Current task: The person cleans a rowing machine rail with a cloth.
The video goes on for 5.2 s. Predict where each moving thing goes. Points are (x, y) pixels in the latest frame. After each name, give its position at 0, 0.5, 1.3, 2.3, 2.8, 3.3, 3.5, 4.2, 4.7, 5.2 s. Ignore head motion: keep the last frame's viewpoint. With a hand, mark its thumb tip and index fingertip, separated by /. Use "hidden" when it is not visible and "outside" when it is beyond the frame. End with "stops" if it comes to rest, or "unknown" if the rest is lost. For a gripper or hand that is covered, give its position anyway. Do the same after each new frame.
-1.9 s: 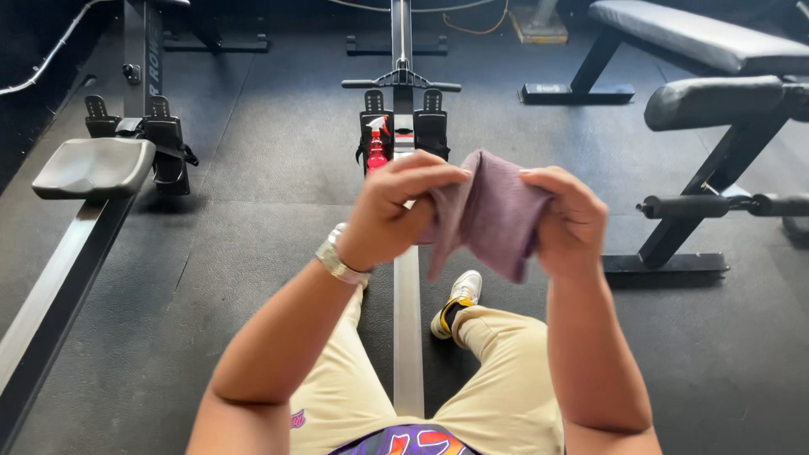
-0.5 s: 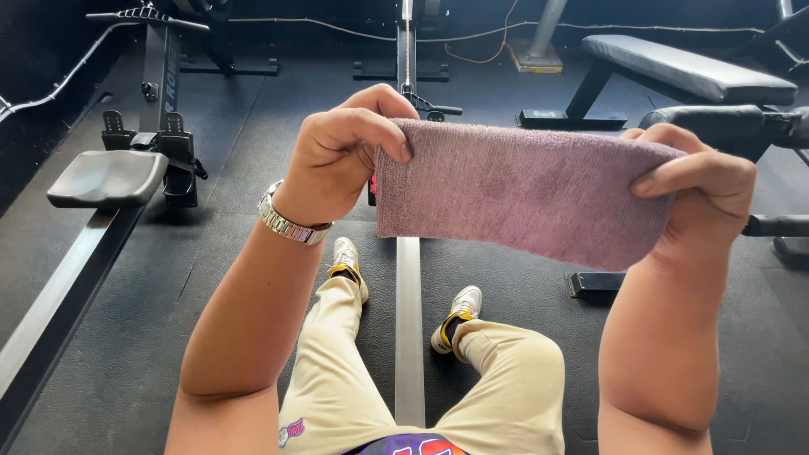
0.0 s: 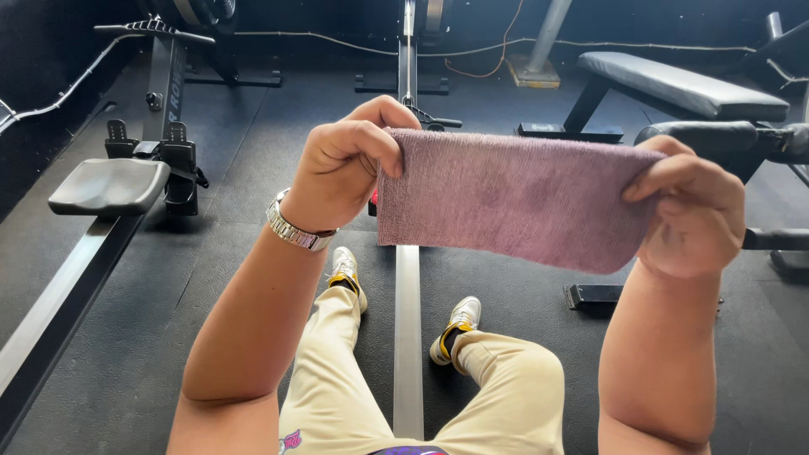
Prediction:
purple cleaning cloth: (512, 200) (509, 168) (495, 189) (485, 180) (510, 193) (414, 385) (409, 396) (410, 393) (410, 369) (410, 318)
left hand: (399, 150)/(397, 183) (377, 147)/(387, 140) (470, 200)/(480, 158) (455, 162)/(466, 142) (468, 193)/(477, 167) (403, 405)/(399, 390) (397, 416)/(392, 403) (408, 442)/(406, 406) (408, 413)/(405, 383) (410, 349)/(407, 330)
right hand: (672, 226)/(639, 204) (602, 192)/(639, 153) (500, 204)/(526, 169) (488, 259)/(482, 238) (503, 242)/(501, 231) (421, 395)/(427, 381) (414, 407)/(429, 385) (415, 438)/(407, 403) (410, 408)/(407, 380) (407, 346)/(408, 327)

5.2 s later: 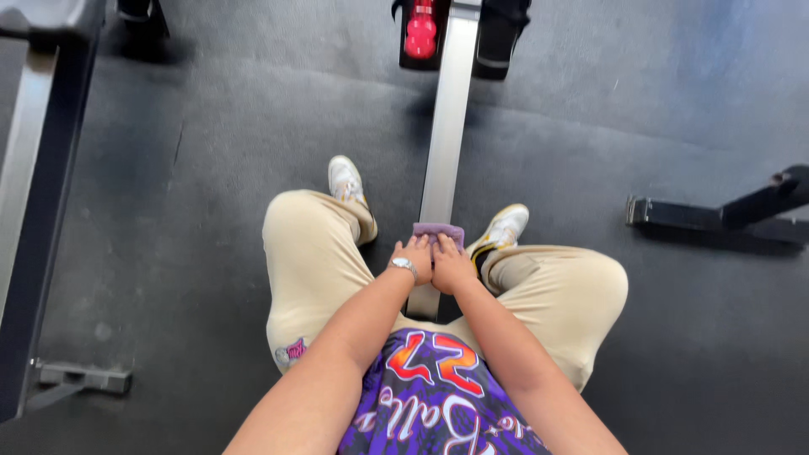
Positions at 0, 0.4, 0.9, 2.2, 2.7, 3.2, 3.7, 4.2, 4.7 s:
purple cleaning cloth: (439, 238) (444, 174) (454, 128) (462, 46) (450, 121) (438, 203) (431, 232) (438, 185) (449, 117)
left hand: (432, 276)/(433, 247) (427, 204)/(436, 186) (446, 163)/(447, 133) (463, 72)/(454, 58) (444, 146)/(443, 133) (429, 240)/(430, 216) (429, 270)/(436, 254) (427, 219)/(433, 198) (442, 160)/(444, 133)
right hand: (430, 274)/(434, 246) (439, 218)/(439, 183) (441, 158)/(443, 135) (459, 71)/(454, 60) (453, 150)/(444, 136) (440, 237)/(433, 218) (440, 266)/(432, 250) (439, 219)/(436, 199) (451, 152)/(446, 133)

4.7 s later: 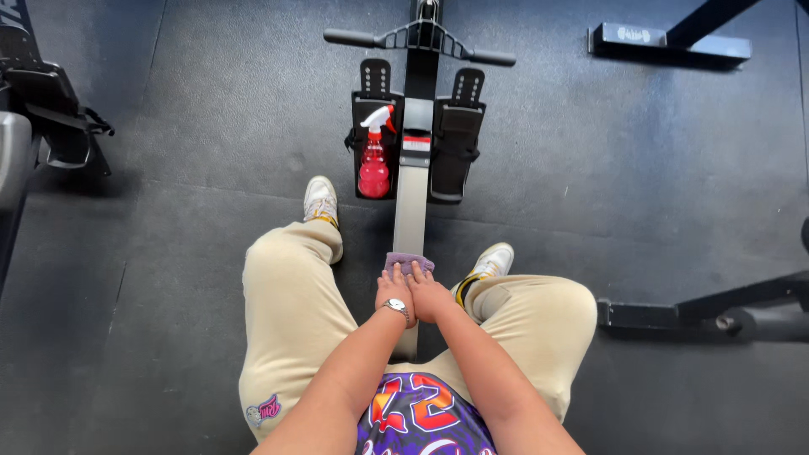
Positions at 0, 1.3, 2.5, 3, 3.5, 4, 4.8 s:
purple cleaning cloth: (410, 267) (416, 170) (402, 379) outside outside outside (400, 445)
left hand: (405, 317)/(406, 282) (409, 218)/(411, 184) (396, 416)/(397, 389) outside outside outside outside
right hand: (414, 306)/(408, 281) (417, 203)/(415, 183) (399, 419)/(396, 393) outside outside outside outside/(400, 450)

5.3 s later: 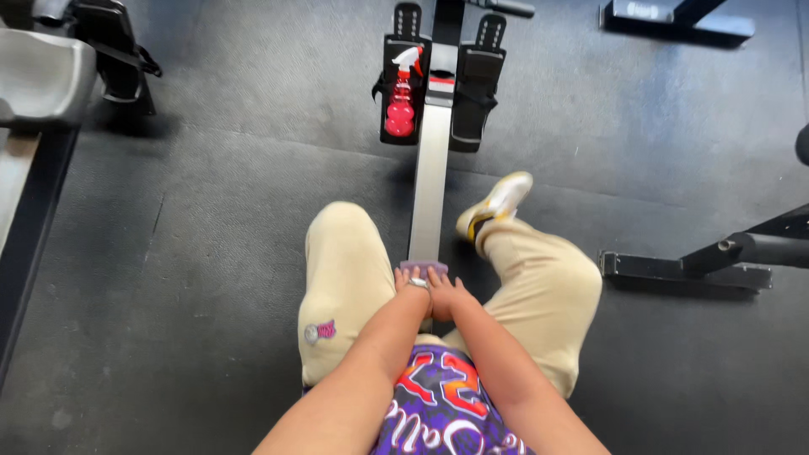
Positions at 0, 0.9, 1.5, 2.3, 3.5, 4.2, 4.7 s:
purple cleaning cloth: (423, 270) (432, 166) (438, 128) (433, 171) (414, 407) (414, 437) (415, 364)
left hand: (423, 300)/(431, 282) (430, 211)/(432, 177) (424, 155)/(433, 142) (412, 199)/(429, 186) outside/(410, 427) outside/(411, 445) (411, 421)/(414, 374)
right hand: (424, 319)/(425, 283) (437, 195)/(431, 176) (439, 152)/(436, 137) (428, 202)/(430, 181) (411, 448)/(416, 436) outside (413, 403)/(411, 376)

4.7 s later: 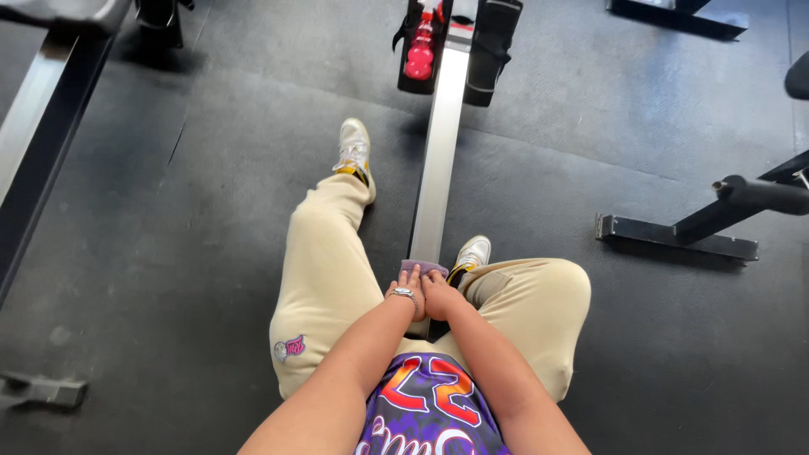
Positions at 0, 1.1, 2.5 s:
purple cleaning cloth: (423, 270) (458, 79) (434, 258)
left hand: (417, 320)/(421, 283) (449, 99)/(453, 92) (430, 294)/(429, 271)
right hand: (419, 304)/(418, 284) (453, 107)/(457, 92) (430, 289)/(435, 274)

